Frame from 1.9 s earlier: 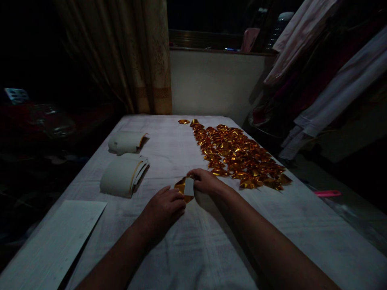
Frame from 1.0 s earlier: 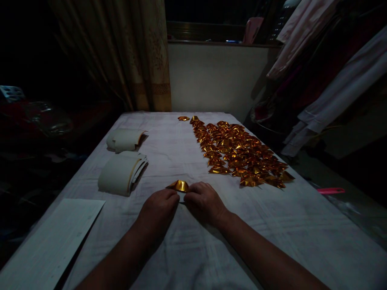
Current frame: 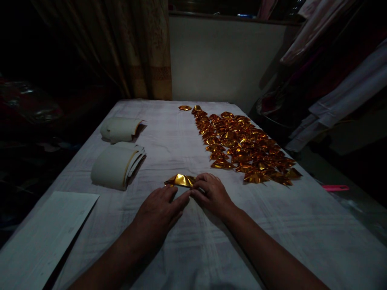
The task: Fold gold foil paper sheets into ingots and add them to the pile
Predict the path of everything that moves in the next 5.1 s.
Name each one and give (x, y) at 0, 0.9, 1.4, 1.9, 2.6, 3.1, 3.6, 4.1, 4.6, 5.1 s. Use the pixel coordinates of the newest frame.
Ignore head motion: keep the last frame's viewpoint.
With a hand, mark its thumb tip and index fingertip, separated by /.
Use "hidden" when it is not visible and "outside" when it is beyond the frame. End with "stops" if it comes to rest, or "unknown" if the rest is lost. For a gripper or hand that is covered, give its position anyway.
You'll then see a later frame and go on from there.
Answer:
left hand: (178, 208)/(190, 195) (179, 208)/(187, 196) (181, 208)/(191, 193) (182, 208)/(189, 194) (179, 210)/(186, 199) (177, 207)/(185, 200) (164, 188)/(167, 180) (168, 192)/(171, 191) (170, 193)/(171, 194) (169, 198)/(171, 194)
right hand: (191, 191)/(191, 191) (194, 188)/(195, 188) (193, 188)/(196, 188) (193, 188)/(196, 188) (193, 188)/(195, 179) (189, 191)/(185, 187) (190, 191)/(185, 187) (191, 193)/(186, 192) (186, 203)/(183, 193) (183, 196)/(183, 192)

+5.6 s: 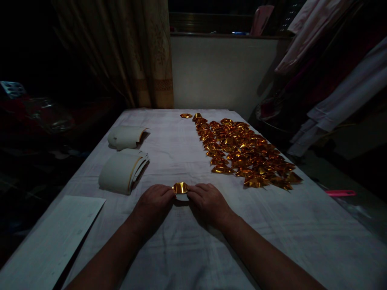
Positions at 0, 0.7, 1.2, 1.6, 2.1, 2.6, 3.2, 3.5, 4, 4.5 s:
left hand: (172, 196)/(176, 197) (172, 191)/(171, 193) (171, 191)/(172, 191) (172, 193)/(178, 187) (168, 198)/(175, 189) (183, 206)/(184, 189) (169, 193)/(172, 193) (169, 191)/(171, 193) (172, 189)/(173, 187) (175, 188)/(172, 189)
right hand: (189, 199)/(185, 196) (191, 190)/(190, 191) (192, 188)/(191, 189) (182, 198)/(178, 184) (187, 203)/(186, 186) (187, 203)/(186, 185) (186, 198)/(185, 190) (189, 192)/(185, 189) (192, 186)/(190, 182) (189, 202)/(190, 183)

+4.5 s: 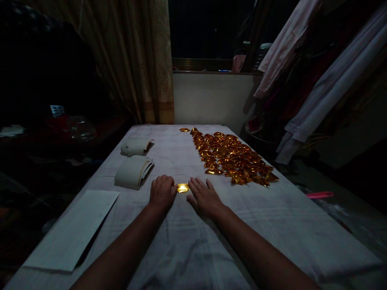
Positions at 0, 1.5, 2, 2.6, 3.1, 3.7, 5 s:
gold foil paper ingot: (183, 188) (184, 184) (180, 159) (176, 155) stops
left hand: (176, 186)/(173, 187) (176, 190)/(174, 188) (174, 165)/(173, 167) (171, 166)/(171, 163) (169, 165)/(168, 165) (168, 164)/(169, 168) (168, 166)/(169, 170)
right hand: (187, 197)/(188, 183) (190, 186)/(189, 187) (184, 164)/(182, 168) (182, 165)/(179, 162) (183, 164)/(179, 164) (183, 163)/(180, 165) (181, 163)/(178, 167)

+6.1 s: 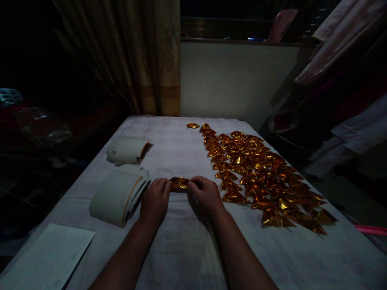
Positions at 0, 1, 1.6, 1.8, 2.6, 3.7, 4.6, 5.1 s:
gold foil paper ingot: (180, 184) (195, 134) (193, 131) stops
gold foil paper sheet: hidden hidden hidden hidden hidden (127, 179) (124, 181) (132, 171)
left hand: (170, 182)/(171, 185) (165, 179)/(167, 178) (165, 182)/(168, 181) (165, 182)/(169, 181) (170, 184)/(175, 183) (134, 190)/(133, 189) (132, 191)/(129, 196) (128, 174)/(130, 168)
right hand: (189, 183)/(186, 185) (205, 133)/(204, 133) (202, 129)/(202, 129) (203, 129)/(201, 129) (192, 188)/(186, 186) (195, 191)/(189, 189) stops

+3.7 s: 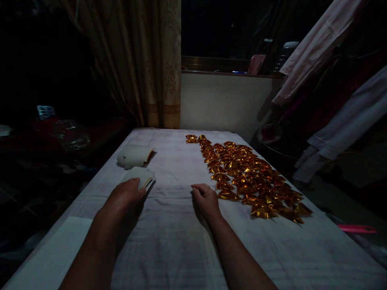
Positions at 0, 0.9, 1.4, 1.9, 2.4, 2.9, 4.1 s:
gold foil paper sheet: (137, 179) (136, 180) (145, 169) (174, 189) (177, 191) (181, 185) (185, 221)
left hand: (143, 188)/(141, 188) (142, 188)/(139, 192) (142, 170)/(143, 167) (169, 175)/(166, 168) (173, 181)/(170, 173) (163, 186)/(162, 189) unknown
right hand: (195, 189)/(189, 188) (194, 188)/(189, 187) (194, 189)/(189, 187) (199, 179)/(193, 180) (195, 182)/(192, 182) (202, 177)/(200, 177) (197, 217)/(195, 221)

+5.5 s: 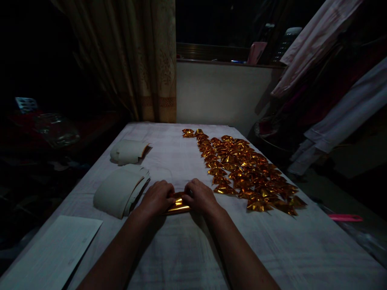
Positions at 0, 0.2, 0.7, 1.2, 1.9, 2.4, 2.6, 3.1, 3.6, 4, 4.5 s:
gold foil paper sheet: (178, 204) (178, 204) (177, 197) (177, 194) (180, 186) (177, 189) (178, 187) (179, 187) (182, 193) stops
left hand: (172, 201)/(174, 197) (171, 200)/(174, 197) (169, 188)/(165, 190) (170, 183)/(169, 178) (171, 176)/(166, 176) unknown
right hand: (185, 197)/(184, 193) (186, 197)/(184, 190) (187, 191)/(189, 193) (189, 187)/(190, 191) (191, 180)/(193, 184) (190, 181)/(191, 185) (190, 181)/(191, 185) (191, 179)/(191, 185) (191, 183)/(193, 190) (191, 185)/(193, 189) (192, 185)/(191, 185)

